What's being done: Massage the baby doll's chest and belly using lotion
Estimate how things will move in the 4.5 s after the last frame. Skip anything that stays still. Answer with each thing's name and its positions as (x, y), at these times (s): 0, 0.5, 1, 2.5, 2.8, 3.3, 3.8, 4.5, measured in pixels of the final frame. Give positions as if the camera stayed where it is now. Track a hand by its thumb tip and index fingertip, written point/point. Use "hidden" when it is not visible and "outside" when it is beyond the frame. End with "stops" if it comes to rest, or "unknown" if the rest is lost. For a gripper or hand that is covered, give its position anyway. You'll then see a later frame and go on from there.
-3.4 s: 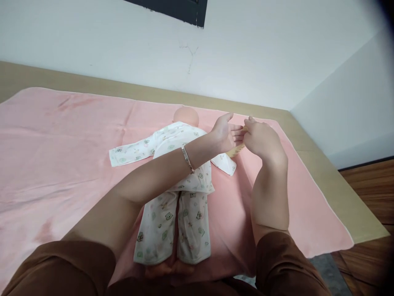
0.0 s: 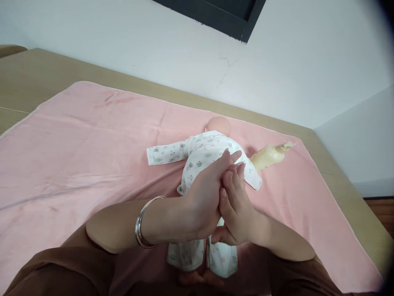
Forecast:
left hand: (227, 152)/(246, 166) (232, 176)/(248, 183) (222, 143)/(236, 139) (211, 134)/(218, 135) (210, 134)/(217, 135) (214, 148)/(218, 141) (215, 151)/(215, 138) (213, 152)/(215, 140)
right hand: (202, 243)/(223, 193) (199, 282)/(186, 263) (209, 220)/(221, 170) (219, 152)/(222, 138) (214, 163)/(207, 150) (219, 154)/(222, 143) (222, 150)/(224, 138) (226, 154)/(221, 145)

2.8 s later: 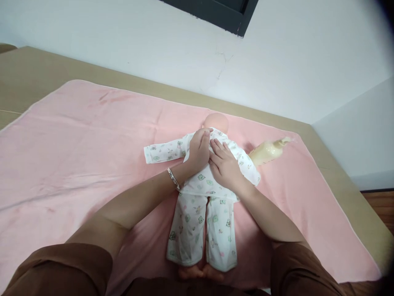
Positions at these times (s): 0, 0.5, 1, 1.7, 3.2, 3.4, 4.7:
left hand: (207, 131)/(214, 132) (212, 145)/(215, 138) (213, 148)/(212, 135) (211, 149)/(213, 137) (213, 150)/(217, 141) (214, 152)/(218, 147) (210, 150)/(212, 141)
right hand: (211, 160)/(204, 147) (217, 151)/(219, 140) (219, 147)/(221, 135) (223, 151)/(219, 142) (220, 150)/(217, 137) (222, 151)/(218, 146) (223, 150)/(219, 142)

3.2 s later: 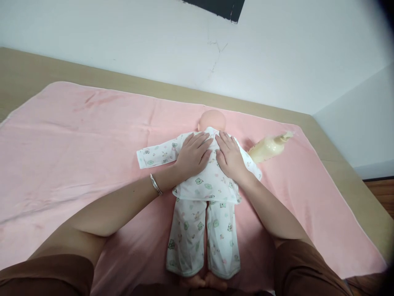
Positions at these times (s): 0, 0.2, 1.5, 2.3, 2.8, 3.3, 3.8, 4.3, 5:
left hand: (210, 151)/(214, 141) (211, 153)/(215, 147) (206, 151)/(208, 141) (206, 150)/(208, 137) (206, 150)/(209, 137) (206, 149)/(208, 137) (206, 150)/(208, 138) (207, 150)/(209, 137) (207, 152)/(207, 145)
right hand: (217, 151)/(213, 136) (220, 151)/(215, 145) (221, 151)/(217, 142) (219, 151)/(215, 139) (219, 150)/(215, 139) (219, 150)/(215, 139) (220, 150)/(215, 139) (220, 150)/(216, 139) (218, 153)/(219, 142)

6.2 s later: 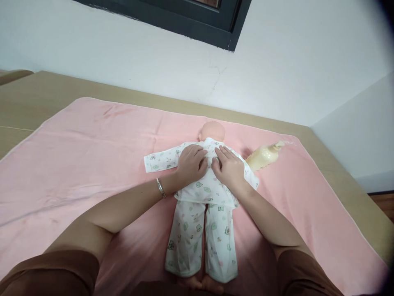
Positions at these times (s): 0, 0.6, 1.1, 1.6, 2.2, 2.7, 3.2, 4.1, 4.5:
left hand: (205, 159)/(209, 154) (206, 158)/(207, 155) (207, 160)/(207, 161) (205, 158)/(207, 150) (206, 157)/(206, 144) (205, 158)/(206, 144) (206, 158)/(206, 144) (205, 157)/(207, 145) (211, 160)/(214, 145)
right hand: (215, 159)/(213, 149) (216, 159)/(213, 151) (216, 159)/(214, 157) (216, 158)/(218, 148) (216, 158)/(218, 142) (210, 162)/(210, 146) (208, 165)/(205, 150) (209, 163)/(204, 153) (211, 165)/(207, 150)

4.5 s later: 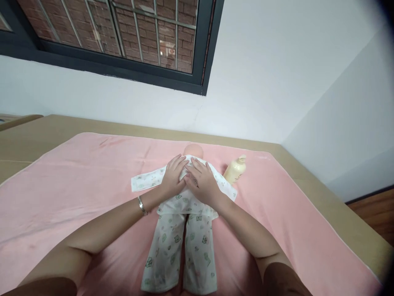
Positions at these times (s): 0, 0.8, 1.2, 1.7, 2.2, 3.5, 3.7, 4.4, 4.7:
right hand: (187, 178)/(184, 166) (245, 163)/(238, 159) (244, 162)/(239, 165) (240, 162)/(236, 164) (228, 157)/(230, 146) (150, 246)/(163, 189) (139, 293)/(121, 241) (182, 190)/(199, 161) (158, 237)/(177, 179)

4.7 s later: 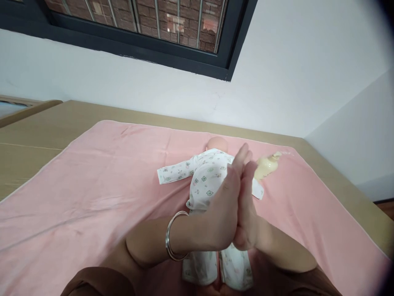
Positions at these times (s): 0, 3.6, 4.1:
right hand: (223, 244)/(244, 184) (293, 218)/(300, 189) (282, 186)/(268, 151)

